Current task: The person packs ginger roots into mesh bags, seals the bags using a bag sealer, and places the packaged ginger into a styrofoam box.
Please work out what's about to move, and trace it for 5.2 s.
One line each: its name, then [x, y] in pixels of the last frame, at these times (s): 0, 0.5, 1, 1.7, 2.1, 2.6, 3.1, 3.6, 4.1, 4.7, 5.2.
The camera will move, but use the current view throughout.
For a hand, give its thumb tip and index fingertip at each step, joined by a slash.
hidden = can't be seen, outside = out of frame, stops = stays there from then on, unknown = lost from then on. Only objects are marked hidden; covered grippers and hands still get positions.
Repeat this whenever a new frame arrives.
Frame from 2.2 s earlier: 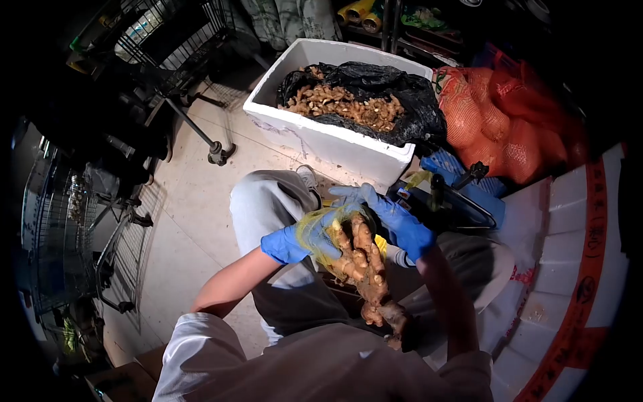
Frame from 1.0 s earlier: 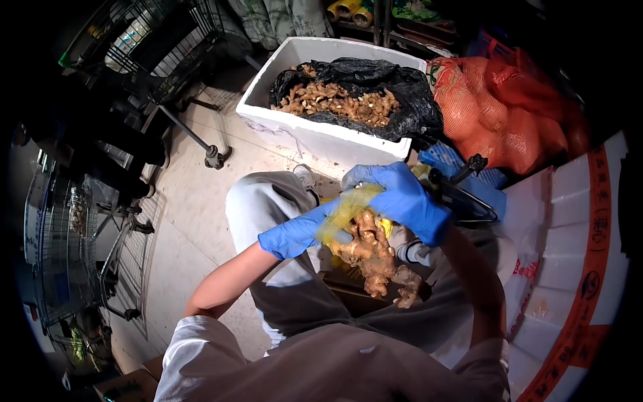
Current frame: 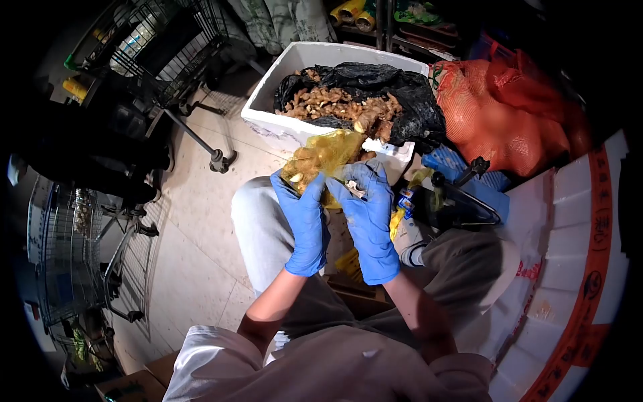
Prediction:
large ginger root: [337, 153] [343, 158] [348, 175] [344, 215] [364, 241] [365, 245] [376, 241] [375, 238] [361, 200] [337, 155] [333, 184]
yellow mesh bag: [323, 159] [321, 171] [327, 189] [306, 221] [335, 235] [337, 237] [353, 236] [363, 229] [350, 197] [325, 153] [333, 189]
left hand: [318, 175]/[298, 166] [299, 182]/[302, 167] [292, 186]/[305, 176] [278, 214]/[298, 193] [308, 228]/[328, 211] [310, 234]/[331, 214] [326, 234]/[340, 217] [332, 229]/[341, 210] [311, 205]/[327, 191] [290, 193]/[309, 174] [290, 203]/[313, 190]
right hand: [335, 184]/[347, 168] [329, 215]/[333, 196] [361, 232]/[366, 216] [462, 194]/[456, 189] [400, 205]/[375, 198] [379, 202]/[365, 191] [383, 207]/[370, 186] [399, 189]/[399, 175] [464, 148]/[457, 127] [354, 203]/[361, 193] [381, 241]/[376, 226]

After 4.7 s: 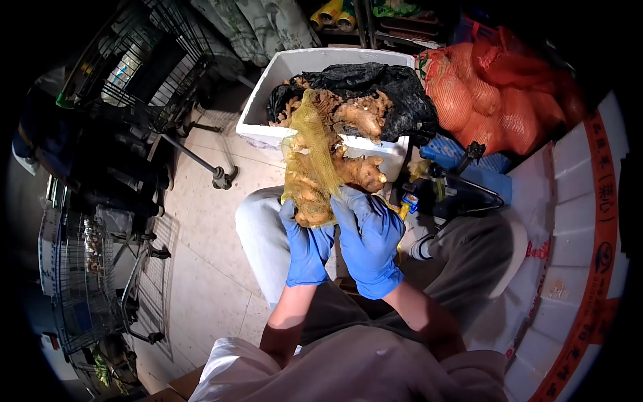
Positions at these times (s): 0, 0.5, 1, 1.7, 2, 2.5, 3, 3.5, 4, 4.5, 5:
large ginger root: [328, 161] [327, 189] [351, 204] [345, 244] [350, 263] [346, 244] [348, 257] [349, 264] [349, 236] [349, 202] [391, 219]
yellow mesh bag: [313, 161] [326, 195] [345, 206] [349, 255] [350, 270] [350, 241] [349, 262] [354, 263] [354, 234] [347, 196] [394, 214]
left hand: [286, 203]/[303, 182] [288, 212]/[309, 197] [300, 219]/[321, 202] [303, 227]/[328, 216] [325, 234]/[340, 224] [308, 228]/[330, 216] [310, 234]/[335, 220] [329, 237]/[333, 228] [305, 226]/[326, 211] [310, 231]/[332, 209] [345, 242]/[307, 181]
right hand: [345, 206]/[350, 195] [379, 240]/[370, 226] [401, 247]/[400, 241] [429, 218]/[433, 198] [364, 238]/[364, 223] [389, 185]/[386, 178] [374, 262]/[376, 238] [405, 233]/[397, 199] [406, 279]/[410, 189] [411, 200]/[411, 187] [442, 164]/[439, 171]

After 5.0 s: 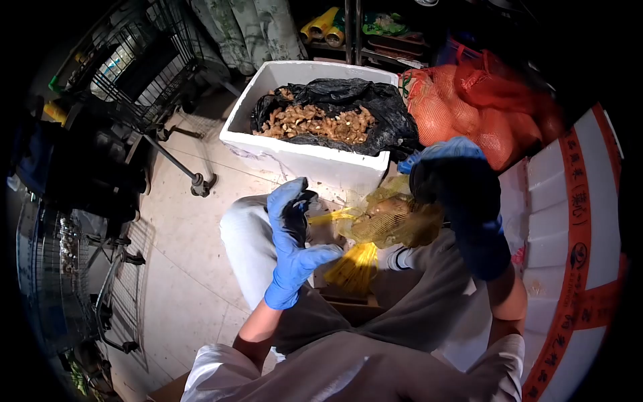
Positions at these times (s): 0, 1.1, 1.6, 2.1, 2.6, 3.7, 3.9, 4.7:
large ginger root: [394, 221] [414, 187] [411, 178] [427, 202] [461, 184] [402, 179] [423, 192] [416, 222]
yellow mesh bag: [397, 216] [416, 175] [406, 166] [426, 193] [459, 168] [401, 170] [420, 184] [414, 201]
left hand: [343, 246]/[306, 188] [341, 109]/[348, 95] [288, 109]/[285, 73] [440, 179]/[449, 142] [475, 109]/[470, 98] [460, 122]/[453, 105] [448, 129]/[444, 111] [360, 17]/[370, 13]
right hand: [440, 174]/[434, 180] [472, 130]/[472, 124] [439, 131]/[438, 116] [452, 152]/[450, 140] [429, 127]/[403, 123] [421, 164]/[407, 130] [409, 168]/[424, 104] [418, 171]/[396, 172]

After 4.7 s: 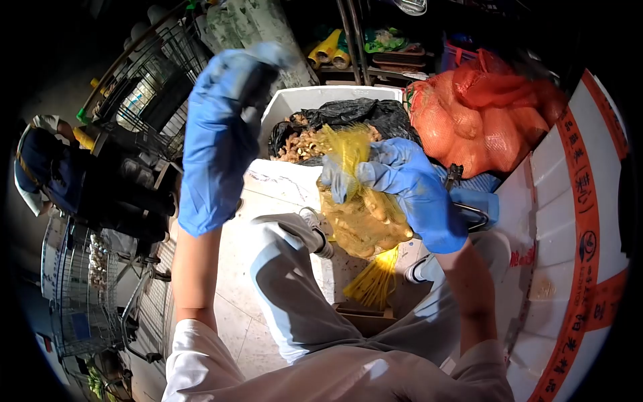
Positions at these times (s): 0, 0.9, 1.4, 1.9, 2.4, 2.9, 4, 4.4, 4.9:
large ginger root: [364, 219] [362, 231] [357, 240] [363, 241] [359, 245] [359, 241] [363, 237] [359, 238] [389, 254]
yellow mesh bag: [360, 201] [359, 218] [357, 223] [360, 227] [356, 234] [355, 231] [361, 224] [359, 235] [389, 251]
left hand: [265, 75]/[276, 67] [347, 163]/[334, 155] [333, 165]/[326, 157] [328, 185]/[346, 159] [343, 201]/[340, 187] [324, 174]/[323, 139] [324, 195]/[345, 176] [361, 209]/[361, 201] [394, 239]/[394, 237]
right hand: [357, 175]/[343, 179] [349, 186]/[345, 195] [345, 201]/[334, 189] [344, 212]/[337, 192] [344, 214]/[340, 214] [344, 212]/[333, 201] [350, 210]/[354, 187] [390, 200]/[385, 186] [373, 259]/[394, 241]

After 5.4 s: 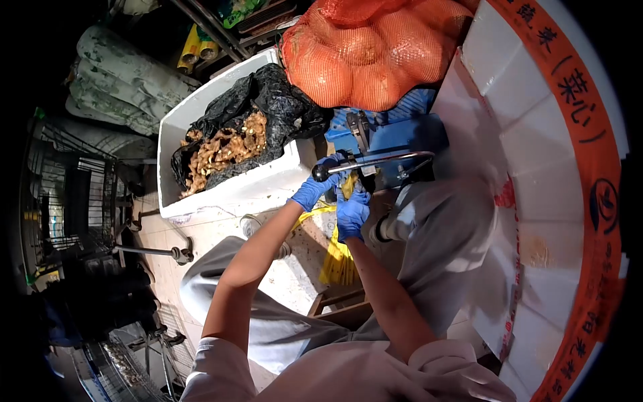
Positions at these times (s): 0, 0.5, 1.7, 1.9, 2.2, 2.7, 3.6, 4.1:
yellow mesh bag: [348, 186] [341, 172] [348, 169] hidden hidden hidden [256, 315] hidden
blue bag sealer with lever: [394, 153] [394, 153] [389, 154] [398, 160] [398, 163] [392, 146] [393, 192] [393, 192]
left hand: [347, 172]/[345, 168] [342, 148]/[342, 140] [345, 148]/[342, 140] [344, 150]/[343, 141] [338, 145]/[344, 137] [346, 142]/[346, 146] [218, 285]/[225, 275] unknown
right hand: [336, 189]/[359, 180] [335, 180]/[344, 174] [295, 197]/[297, 196] [291, 206]/[293, 205] [297, 199]/[299, 199] [334, 176]/[336, 166] [257, 291]/[261, 264] unknown

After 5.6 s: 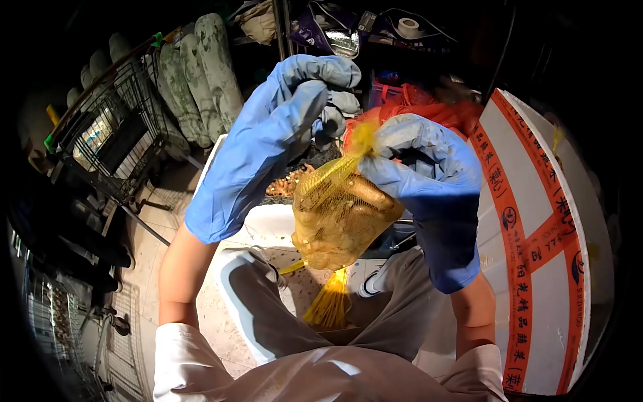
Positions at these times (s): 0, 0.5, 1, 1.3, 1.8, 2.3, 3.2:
large ginger root: [342, 216] [358, 235] [406, 220] [506, 179] [612, 128] [591, 181] hidden
yellow mesh bag: [343, 206] [359, 218] [409, 207] [510, 162] hidden [595, 176] hidden
left hand: [323, 87]/[341, 84] [339, 168]/[338, 142] [439, 126]/[443, 111] [556, 61]/[546, 62] unknown
right hand: [366, 168]/[377, 150] [380, 201]/[396, 172] [466, 167]/[467, 144] [500, 225]/[502, 204] [509, 251]/[504, 241] [495, 254]/[485, 248] [413, 257]/[411, 248]

